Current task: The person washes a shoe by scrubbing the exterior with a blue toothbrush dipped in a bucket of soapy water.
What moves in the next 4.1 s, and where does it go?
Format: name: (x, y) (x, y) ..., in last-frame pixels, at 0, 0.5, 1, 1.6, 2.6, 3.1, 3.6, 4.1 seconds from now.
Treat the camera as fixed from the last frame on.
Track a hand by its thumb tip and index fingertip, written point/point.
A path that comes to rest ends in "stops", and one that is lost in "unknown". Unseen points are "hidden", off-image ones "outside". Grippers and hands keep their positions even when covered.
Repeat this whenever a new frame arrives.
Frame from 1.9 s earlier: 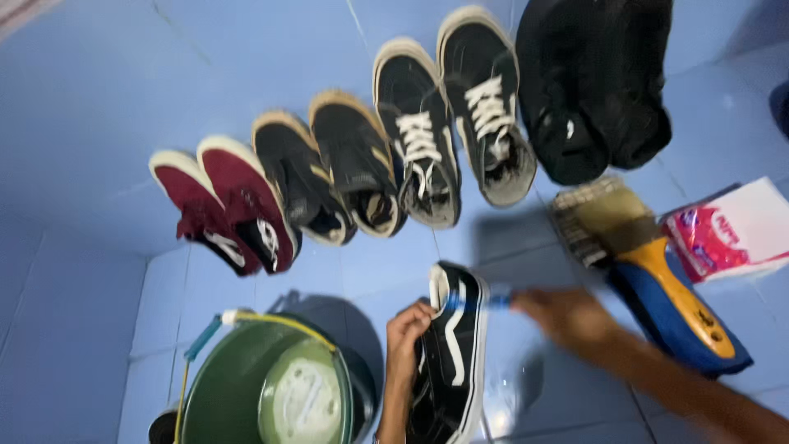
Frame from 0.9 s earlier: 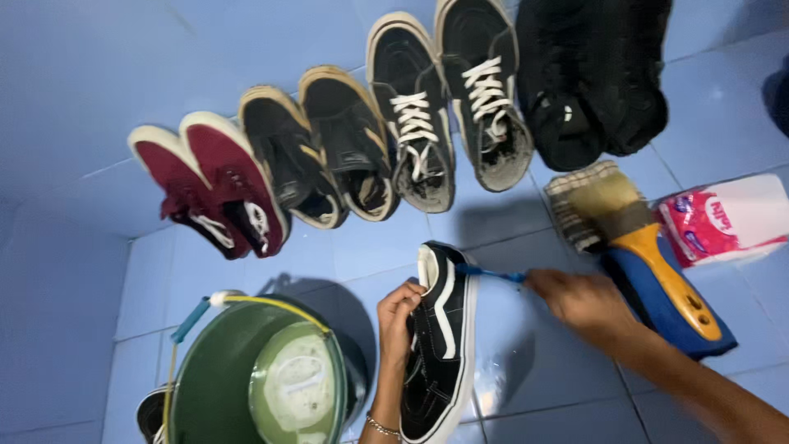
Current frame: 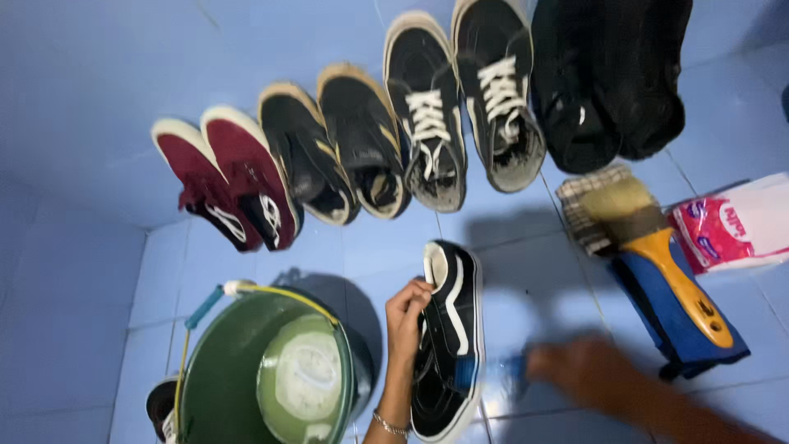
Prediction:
black laceless sneaker with white stripe: (448, 340) (476, 335) stops
blue toothbrush: (503, 366) (540, 268) (433, 249) (320, 362) hidden hidden hidden (288, 386)
left hand: (427, 297)/(425, 311) (455, 295)/(457, 293) outside outside outside outside outside (352, 374)/(345, 356)
right hand: (548, 365)/(540, 363) (577, 301)/(563, 291) (473, 275)/(467, 265) (358, 333)/(356, 354) (347, 346)/(356, 354) (328, 338)/(327, 341) (314, 342)/(317, 344) (304, 376)/(320, 365)

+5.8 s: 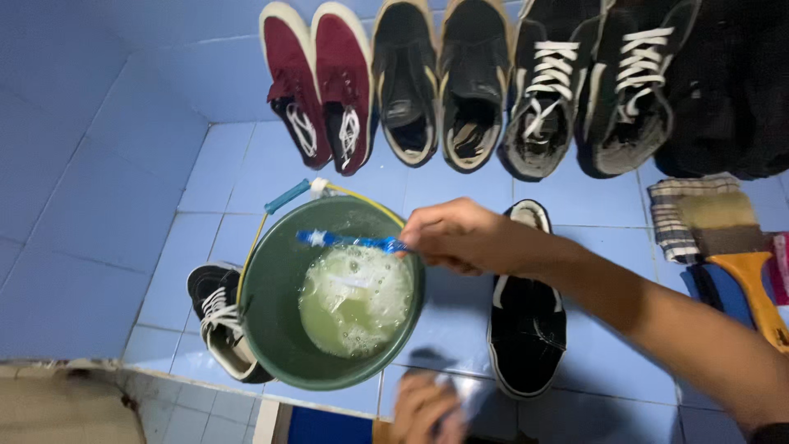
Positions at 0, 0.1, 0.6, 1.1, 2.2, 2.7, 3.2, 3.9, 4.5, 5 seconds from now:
black laceless sneaker with white stripe: (528, 302) (528, 302) (527, 300) (518, 305) (542, 306) (526, 312) stops
blue toothbrush: (364, 242) (393, 224) (547, 255) (557, 267) (593, 314) (552, 329) (571, 293) (545, 318) (543, 332) (557, 280)
left hand: (456, 416)/(456, 403) (500, 361)/(502, 355) (530, 271)/(524, 264) (520, 302)/(504, 278) (558, 271)/(533, 289) (538, 276)/(512, 292) (533, 273)/(500, 286) (534, 274)/(495, 284) (536, 270)/(536, 297) (527, 269)/(540, 268)
right hand: (408, 248)/(412, 267) (440, 232)/(441, 256) (576, 266)/(574, 294) (587, 284)/(588, 306) (623, 337)/(605, 334) (618, 327)/(584, 317) (625, 302)/(594, 293) (613, 315)/(578, 298) (607, 328)/(575, 315) (576, 273)/(599, 271)

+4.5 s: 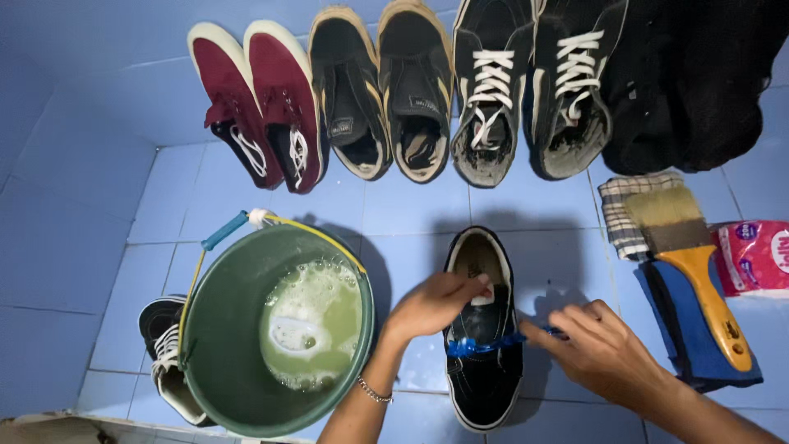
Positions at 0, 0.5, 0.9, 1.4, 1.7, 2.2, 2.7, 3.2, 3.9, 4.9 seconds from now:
blue toothbrush: (503, 342) (510, 291) (480, 317) (497, 291) (494, 319) (505, 314) (513, 316) (499, 341) (521, 315) (523, 315)
left hand: (488, 283)/(491, 309) (478, 283)/(493, 280) (475, 274)/(494, 266) (475, 276)/(497, 266) (484, 297)/(494, 272) (477, 285)/(480, 296) (476, 284)/(475, 297) (474, 287)/(479, 301) (472, 286)/(478, 304) (471, 288)/(469, 305)
right hand: (564, 333)/(531, 323) (527, 282)/(549, 279) (494, 300)/(519, 279) (489, 305)/(524, 278) (507, 309)/(545, 293) (511, 317)/(547, 300) (521, 321)/(555, 313) (514, 327)/(550, 317) (538, 318)/(565, 305) (541, 314)/(564, 303)

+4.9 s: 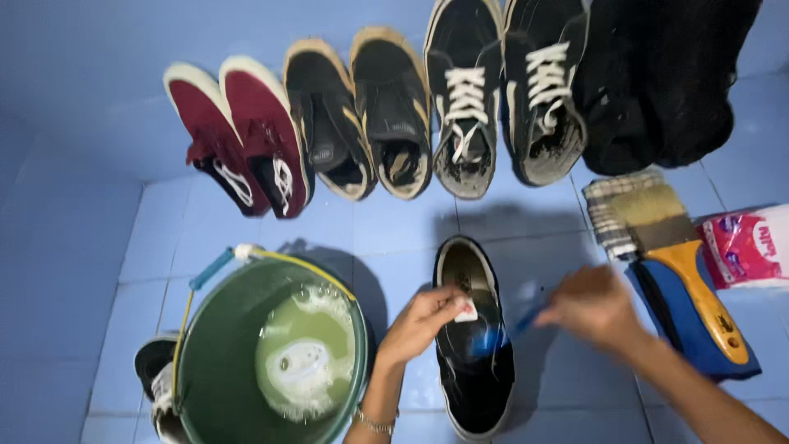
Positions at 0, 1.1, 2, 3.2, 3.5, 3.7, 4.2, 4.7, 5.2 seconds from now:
blue toothbrush: (519, 326) (506, 309) (516, 332) (490, 342) (503, 345) (514, 319) (524, 303) (520, 317) (502, 258)
left hand: (464, 304)/(464, 320) (446, 300)/(469, 288) (442, 317)/(446, 279) (445, 300)/(456, 270) (444, 300)/(458, 271) (445, 300)/(457, 269) (443, 300)/(460, 270) (477, 330)/(472, 313) (508, 369)/(491, 366)
right hand: (536, 323)/(558, 310) (521, 316)/(521, 302) (532, 330)/(556, 316) (525, 326)/(521, 324) (528, 332)/(541, 324) (536, 325)/(557, 315) (541, 318)/(552, 315) (488, 371)/(522, 352) (503, 324)/(525, 307)

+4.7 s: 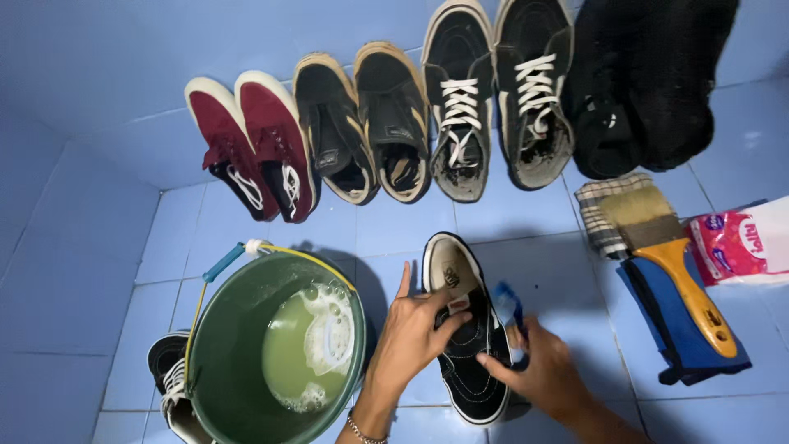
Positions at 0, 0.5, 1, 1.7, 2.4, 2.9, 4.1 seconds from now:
black laceless sneaker with white stripe: (466, 328) (478, 339) (473, 341) (470, 348) (470, 348) (470, 348) (475, 341)
blue toothbrush: (515, 316) (496, 256) (503, 261) (310, 300) hidden hidden (377, 297)
left hand: (471, 322)/(466, 306) (499, 359)/(484, 356) (450, 365)/(440, 360) (222, 437)/(174, 393) (211, 440)/(178, 403) (215, 440)/(183, 403) (439, 364)/(445, 377)
right hand: (484, 367)/(518, 350) (497, 319)/(518, 303) (520, 289)/(522, 301) (365, 295)/(329, 295) (310, 298)/(312, 307) (311, 303)/(305, 307) (413, 292)/(414, 297)

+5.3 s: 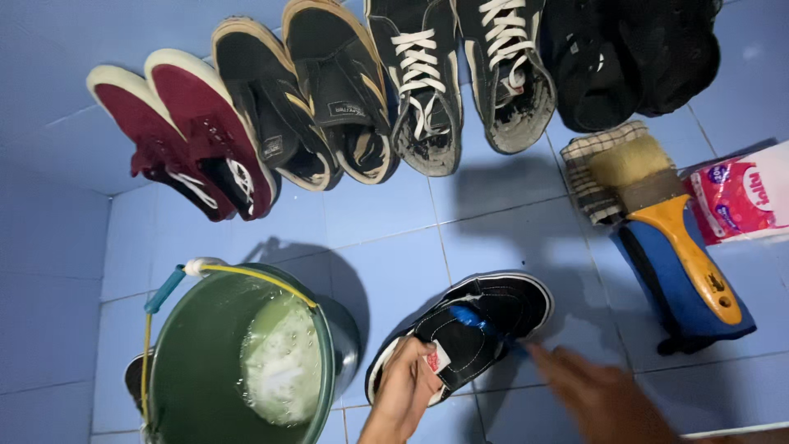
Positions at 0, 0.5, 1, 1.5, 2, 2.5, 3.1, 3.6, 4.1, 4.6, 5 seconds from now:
black laceless sneaker with white stripe: (462, 338) (463, 336) (463, 333) (461, 324) (457, 298) (452, 272) (450, 277) (449, 283) stops
blue toothbrush: (496, 332) (505, 327) (477, 353) (471, 345) (472, 308) (474, 258) (470, 269) (485, 263) (482, 256) (472, 268) (472, 273)
left hand: (433, 354)/(425, 355) (439, 356)/(432, 355) (440, 361)/(431, 361) (442, 356)/(437, 351) (414, 299)/(453, 273) (386, 264)/(447, 246) (417, 266)/(436, 249) (420, 281)/(427, 247) (416, 276)/(422, 243) (415, 273)/(417, 239) (417, 269)/(404, 238)
right hand: (555, 390)/(529, 345) (541, 391)/(524, 342) (521, 412)/(510, 368) (516, 399)/(504, 363) (507, 353)/(496, 334) (501, 311)/(510, 323) (493, 324)/(495, 299) (505, 316)/(510, 289) (501, 309)/(502, 288) (494, 323)/(493, 292) (497, 325)/(495, 300)

